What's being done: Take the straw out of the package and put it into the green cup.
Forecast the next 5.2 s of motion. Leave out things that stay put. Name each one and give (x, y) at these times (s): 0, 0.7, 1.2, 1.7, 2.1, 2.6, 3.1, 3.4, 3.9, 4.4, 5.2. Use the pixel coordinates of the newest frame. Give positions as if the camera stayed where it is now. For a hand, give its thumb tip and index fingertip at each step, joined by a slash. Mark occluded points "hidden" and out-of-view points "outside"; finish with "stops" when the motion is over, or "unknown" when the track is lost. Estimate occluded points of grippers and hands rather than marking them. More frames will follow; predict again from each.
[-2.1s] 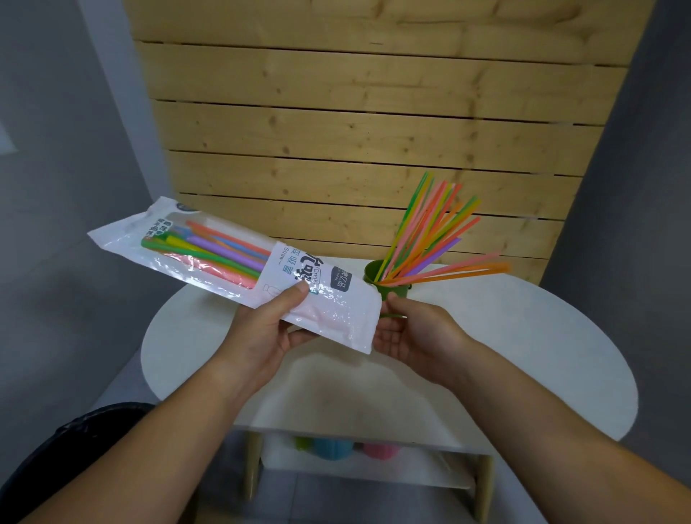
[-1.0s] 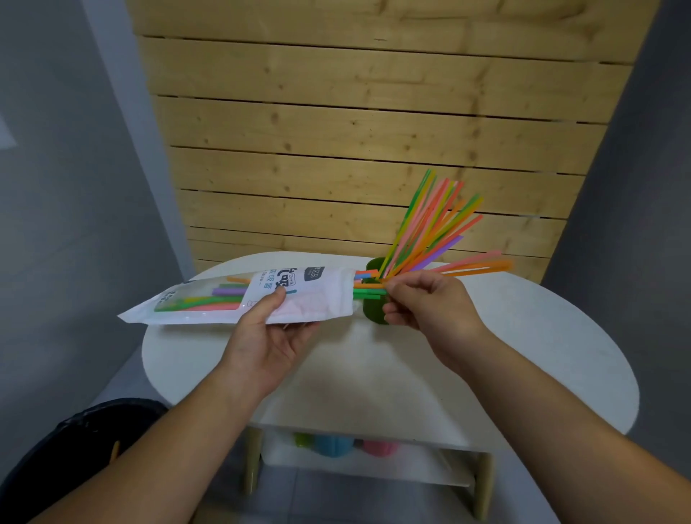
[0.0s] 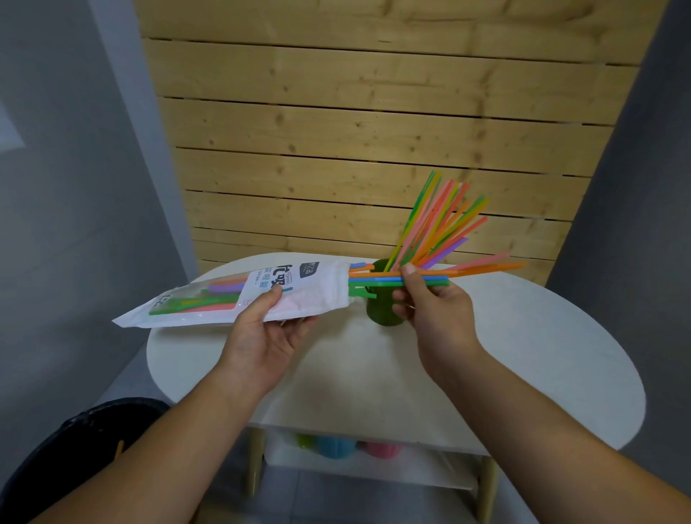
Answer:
white plastic straw package: (238, 294) (221, 305) (230, 300) (234, 299) (239, 296) (244, 295) (255, 296) (244, 294) (244, 291) (239, 298) (236, 303)
bunch of orange, blue and green straws: (356, 280) (467, 273) (459, 260) (433, 257) (439, 260) (444, 258) (444, 258) (444, 258) (444, 258) (444, 258) hidden
bunch of orange and blue straws: hidden hidden hidden hidden (290, 279) (298, 278) (309, 279) (326, 277) (334, 275) (371, 276) (473, 250)
left hand: (287, 287)/(288, 276) (274, 288)/(275, 280) (285, 289)/(285, 279) (287, 290)/(284, 280) (292, 289)/(291, 278) (296, 289)/(298, 276) (305, 292)/(307, 278) (294, 288)/(296, 276) (294, 286)/(295, 275) (288, 291)/(288, 281) (292, 294)/(290, 285)
right hand: (410, 264)/(399, 276) (521, 255)/(504, 262) (486, 238)/(478, 254) (443, 240)/(439, 255) (438, 246)/(439, 254) (400, 280)/(398, 285) (384, 290)/(385, 286) (408, 285)/(408, 283) (386, 274)/(375, 291) (418, 259)/(403, 268) (518, 223)/(493, 233)

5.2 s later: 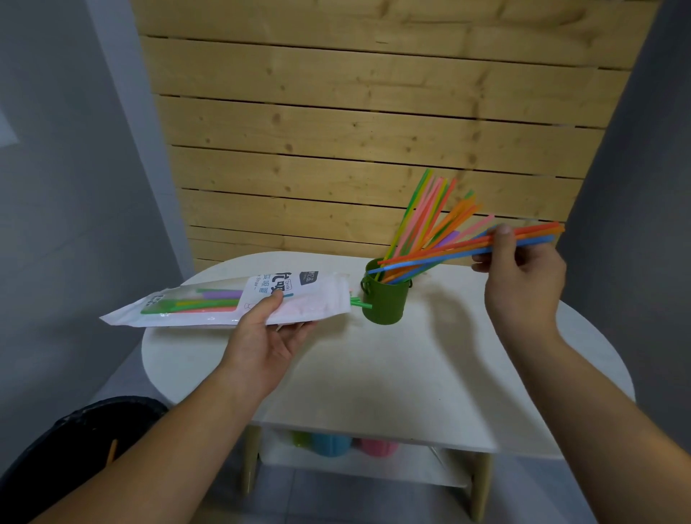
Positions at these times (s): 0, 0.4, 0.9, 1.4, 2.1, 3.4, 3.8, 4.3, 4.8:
white plastic straw package: (232, 300) (236, 300) (240, 296) (242, 295) (245, 295) (233, 292) (236, 291) (245, 293) (239, 298)
bunch of orange and blue straws: (466, 248) (444, 259) (429, 258) stops
bunch of green and pink straws: hidden hidden hidden hidden (300, 291) (321, 287) (326, 284) (338, 285) (373, 272)
left hand: (288, 292)/(286, 283) (290, 292)/(288, 283) (291, 289)/(294, 278) (292, 288)/(296, 277) (296, 290)/(300, 279) (283, 286)/(281, 274) (285, 285)/(284, 275) stops
right hand: (511, 223)/(487, 233) (466, 235)/(455, 245) (438, 241)/(438, 251) (392, 282)/(385, 299) (377, 297)/(372, 300) (384, 283)/(374, 292) (367, 281)/(357, 292) (379, 280)/(372, 283) (413, 256)/(401, 262)

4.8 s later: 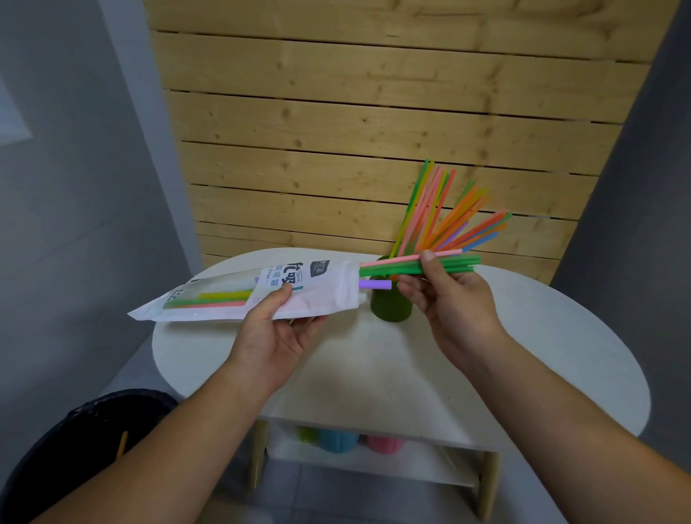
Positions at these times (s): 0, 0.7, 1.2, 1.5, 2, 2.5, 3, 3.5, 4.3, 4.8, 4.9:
white plastic straw package: (249, 293) (232, 297) (237, 296) (240, 295) (245, 295) (244, 293) (247, 288) (256, 276) (249, 276) (249, 290) (246, 290)
bunch of green and pink straws: (383, 268) (461, 256) (482, 245) (456, 250) (447, 247) (450, 249) stops
bunch of purple and green straws: (310, 286) (294, 289) (300, 292) (304, 293) (308, 293) (309, 290) (314, 289) (325, 293) (330, 297) (346, 293) (355, 290)
left hand: (296, 284)/(296, 273) (285, 286)/(286, 277) (293, 287)/(291, 277) (294, 288)/(290, 278) (297, 288)/(293, 277) (296, 286)/(292, 275) (302, 284)/(301, 271) (316, 286)/(313, 267) (301, 283)/(303, 266) (300, 287)/(301, 273) (298, 286)/(296, 273)
right hand: (425, 253)/(412, 258) (513, 237)/(497, 246) (510, 222)/(496, 235) (468, 230)/(463, 242) (460, 226)/(458, 235) (435, 249)/(461, 245) (405, 299)/(404, 318) (398, 287)/(374, 309) (385, 300)/(379, 303) (383, 294)/(383, 291) (394, 288)/(389, 285)

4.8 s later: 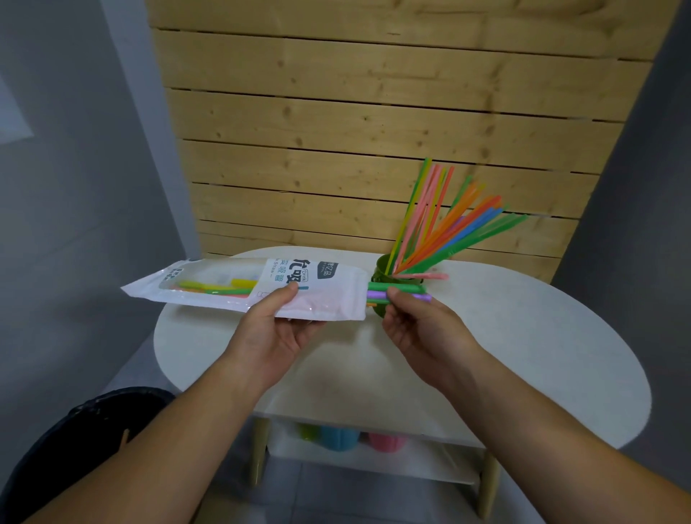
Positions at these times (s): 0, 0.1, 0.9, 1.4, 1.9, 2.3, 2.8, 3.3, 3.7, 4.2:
white plastic straw package: (250, 287) (247, 288) (256, 291) (238, 295) (226, 295) (235, 293) stops
bunch of purple and green straws: (348, 291) (356, 288) (370, 288) (408, 284) (488, 262) (518, 250) (508, 223) (470, 243) (440, 248) (435, 248)
bunch of yellow, pink and orange straws: hidden hidden hidden hidden (288, 278) (299, 289) (300, 293) (304, 295) stops
left hand: (302, 285)/(302, 271) (299, 283)/(298, 271) (307, 288)/(307, 277) (290, 289)/(291, 279) (282, 283)/(282, 274) (291, 284)/(290, 273) stops
right hand: (385, 292)/(385, 288) (395, 286)/(391, 283) (391, 281)/(383, 286) (424, 271)/(412, 276) (505, 250)/(488, 252) (528, 236)/(517, 245) (505, 208)/(502, 222) (462, 229)/(459, 239) (430, 241)/(431, 252) (427, 248)/(430, 254)

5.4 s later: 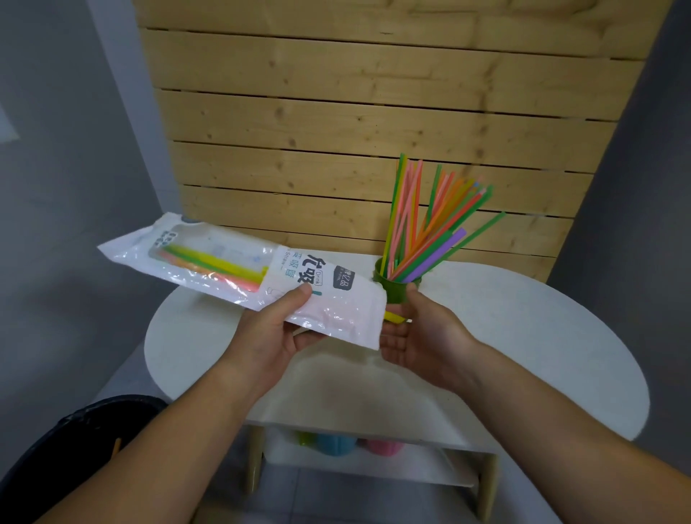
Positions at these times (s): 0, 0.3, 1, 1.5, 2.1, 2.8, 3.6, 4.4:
white plastic straw package: (253, 278) (254, 272) (239, 286) (239, 287) (232, 288) (230, 294) (229, 298) (235, 298)
bunch of yellow, pink and orange straws: (325, 298) (328, 297) (332, 300) (331, 294) (336, 290) (382, 283) (490, 240) (425, 261)
left hand: (310, 289)/(311, 273) (310, 290)/(308, 271) (295, 289)/(295, 273) (296, 286)/(296, 271) (289, 284)/(286, 270) (286, 286)/(283, 273) (290, 293)/(284, 281) (291, 294)/(287, 281)
right hand: (403, 283)/(379, 315) (380, 299)/(367, 311) (378, 306)/(377, 301) (387, 297)/(384, 295) (382, 289)/(376, 293) (407, 268)/(396, 275) (499, 220)/(488, 226) (415, 250)/(411, 258)

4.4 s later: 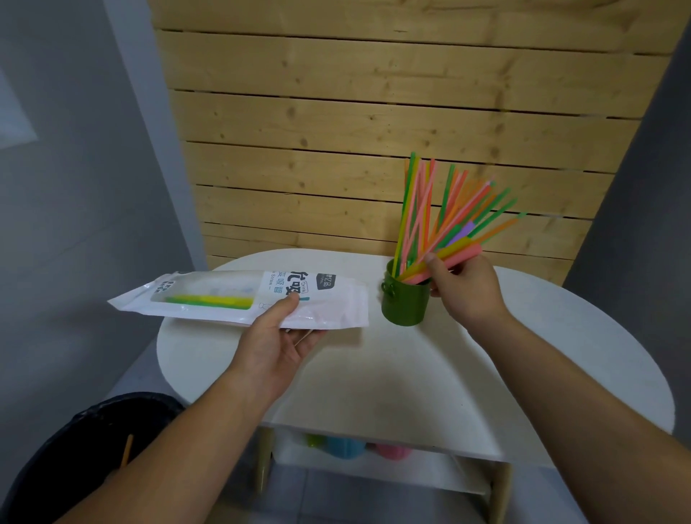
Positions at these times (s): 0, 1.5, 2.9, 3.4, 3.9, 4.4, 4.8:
white plastic straw package: (246, 298) (270, 270) (254, 285) (261, 297) stops
bunch of yellow and green straws: (254, 304) (275, 277) (307, 300) (335, 303) (356, 298) (355, 296) (363, 298)
left hand: (302, 295)/(298, 282) (337, 303)/(331, 280) (310, 293)/(310, 279) (314, 300)/(316, 291) stops
right hand: (428, 252)/(424, 260) (407, 302)/(373, 319) (395, 310)/(392, 313) (395, 311)/(399, 304) (421, 295)/(423, 294) (399, 293)/(394, 284) (398, 288)/(390, 283)

